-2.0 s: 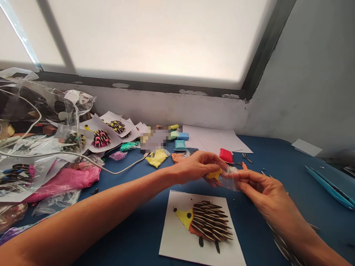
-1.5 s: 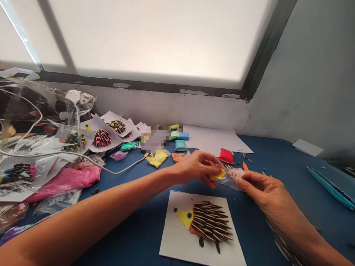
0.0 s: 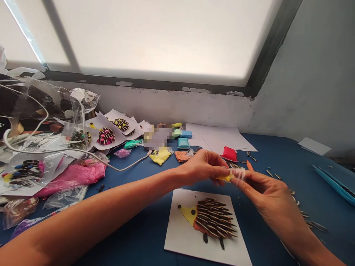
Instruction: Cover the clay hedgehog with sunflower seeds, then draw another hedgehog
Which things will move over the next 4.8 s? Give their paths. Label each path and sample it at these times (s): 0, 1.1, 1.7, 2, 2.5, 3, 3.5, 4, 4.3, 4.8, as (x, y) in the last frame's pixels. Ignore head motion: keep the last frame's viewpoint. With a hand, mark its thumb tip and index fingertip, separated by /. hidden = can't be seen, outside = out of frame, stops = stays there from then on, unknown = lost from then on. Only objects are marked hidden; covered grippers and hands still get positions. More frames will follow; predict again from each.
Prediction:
small clear bag of yellow clay: (231, 176) (235, 172) (234, 172) (231, 169) (231, 166) (227, 163) (225, 165) (216, 160) hidden hidden
small yellow clay piece: hidden hidden hidden hidden hidden (237, 166) (246, 165) (253, 171) (250, 167) (245, 172)
left hand: (241, 174)/(228, 173) (242, 174)/(227, 169) (252, 178)/(233, 180) (249, 175)/(231, 181) (244, 172)/(234, 178) (232, 163)/(226, 166) (237, 165)/(223, 169) (214, 159)/(215, 157) (224, 157)/(230, 157) (236, 174)/(243, 167)
right hand: (227, 177)/(226, 177) (233, 176)/(232, 175) (237, 176)/(233, 179) (236, 176)/(232, 179) (239, 174)/(236, 174) (242, 168)/(242, 169) (250, 162)/(250, 165) (253, 161)/(251, 163) (251, 162)/(246, 164) (245, 166)/(245, 169)

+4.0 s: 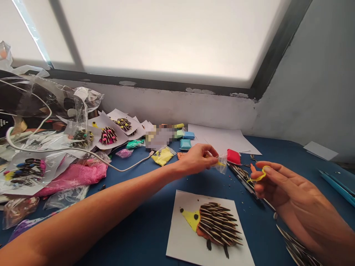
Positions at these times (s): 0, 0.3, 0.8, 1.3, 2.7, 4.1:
small clear bag of yellow clay: (220, 163) hidden hidden hidden hidden (208, 161)
small yellow clay piece: (260, 176) (257, 173) (252, 177) (248, 178) (242, 173) hidden
left hand: (218, 162)/(219, 160) (229, 160)/(235, 160) (241, 179)/(249, 172) (255, 184)/(249, 175) (259, 164)/(232, 178) (270, 166)/(264, 205)
right hand: (261, 166)/(257, 167) (259, 167)/(252, 169) (252, 172)/(251, 174) (243, 182)/(246, 177) (248, 178)/(245, 176) (239, 183)/(236, 174)

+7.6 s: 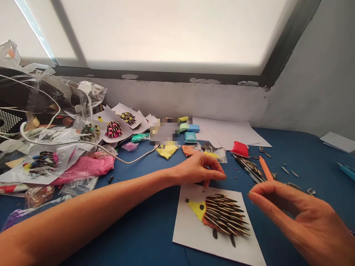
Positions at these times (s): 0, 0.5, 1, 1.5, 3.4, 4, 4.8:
small yellow clay piece: hidden hidden (241, 206) (238, 205) (232, 207) stops
left hand: (232, 181)/(222, 180) (232, 181)/(223, 183) (231, 179)/(224, 182) (227, 182)/(224, 180) (239, 188)/(233, 190) (203, 194)/(207, 193) (207, 204)/(204, 195)
right hand: (250, 194)/(251, 201) (244, 205)/(241, 203) (242, 206)/(244, 211) (241, 212)/(239, 211) unknown

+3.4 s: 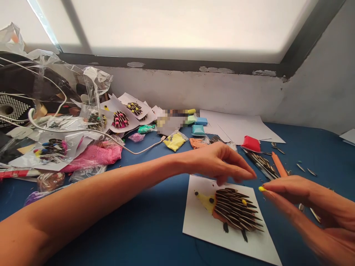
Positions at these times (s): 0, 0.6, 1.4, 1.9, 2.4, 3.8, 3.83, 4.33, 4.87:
small clear bag of yellow clay: (229, 147) (229, 147) (229, 147) (229, 147) (229, 147) (231, 157) (232, 157) (245, 157) (245, 160)
left hand: (258, 184)/(248, 186) (214, 188)/(218, 187) (218, 199)/(215, 189) (214, 197)/(214, 190) (218, 198)/(213, 190) (216, 153)/(219, 156) (217, 153)/(219, 156) (226, 159)/(229, 161) (243, 158)/(239, 157)

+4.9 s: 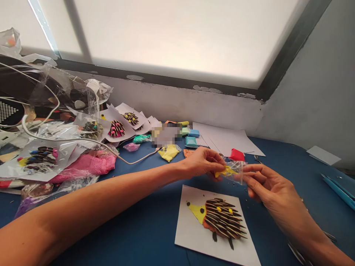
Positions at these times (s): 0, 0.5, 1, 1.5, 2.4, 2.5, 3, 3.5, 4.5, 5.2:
small clear bag of yellow clay: (230, 171) (230, 173) (235, 175) (233, 177) (235, 173) (235, 174) (231, 176) (231, 179) (234, 176) (234, 177)
left hand: (228, 169)/(225, 169) (223, 176)/(232, 167) (227, 175)/(230, 167) (236, 174)/(227, 173) (244, 180)/(230, 179) (247, 180)/(228, 180) (244, 177)/(231, 179) (244, 181)/(228, 181) (234, 180)/(234, 175) (235, 178)/(227, 172)
right hand: (238, 173)/(239, 174) (238, 175)/(233, 174) (240, 173)/(236, 177) (234, 180)/(229, 179) (239, 177)/(235, 179) (236, 178)/(232, 179) (235, 180)/(230, 176) (232, 181)/(232, 185) (236, 179)/(233, 182) (233, 182)/(233, 185)

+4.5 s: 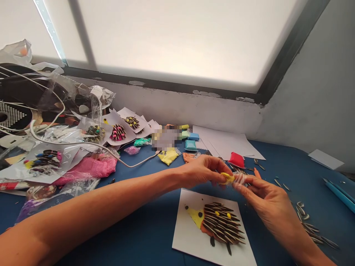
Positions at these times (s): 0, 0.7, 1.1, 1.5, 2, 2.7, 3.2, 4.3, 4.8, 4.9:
small clear bag of yellow clay: (232, 179) (232, 180) (230, 180) (233, 178) (223, 166) hidden hidden hidden hidden hidden
small yellow clay piece: hidden (235, 183) (234, 183) (233, 179) (235, 175) (239, 176) hidden (241, 177) (245, 185) (244, 182)
left hand: (232, 183)/(232, 178) (234, 181)/(225, 175) (242, 187)/(229, 183) (238, 182)/(226, 178) (221, 168)/(220, 165) (241, 185)/(247, 183) (250, 178)/(241, 184) (250, 183)/(249, 173) (254, 183)/(239, 189) (251, 181)/(240, 188)
right hand: (234, 182)/(232, 185) (231, 185)/(232, 189) (231, 184)/(232, 187) (237, 183)/(234, 183) (239, 178)/(237, 181) (245, 173)/(237, 173) (234, 180)/(235, 180) (244, 183)/(238, 174) (242, 188)/(237, 181) (244, 185)/(238, 178)

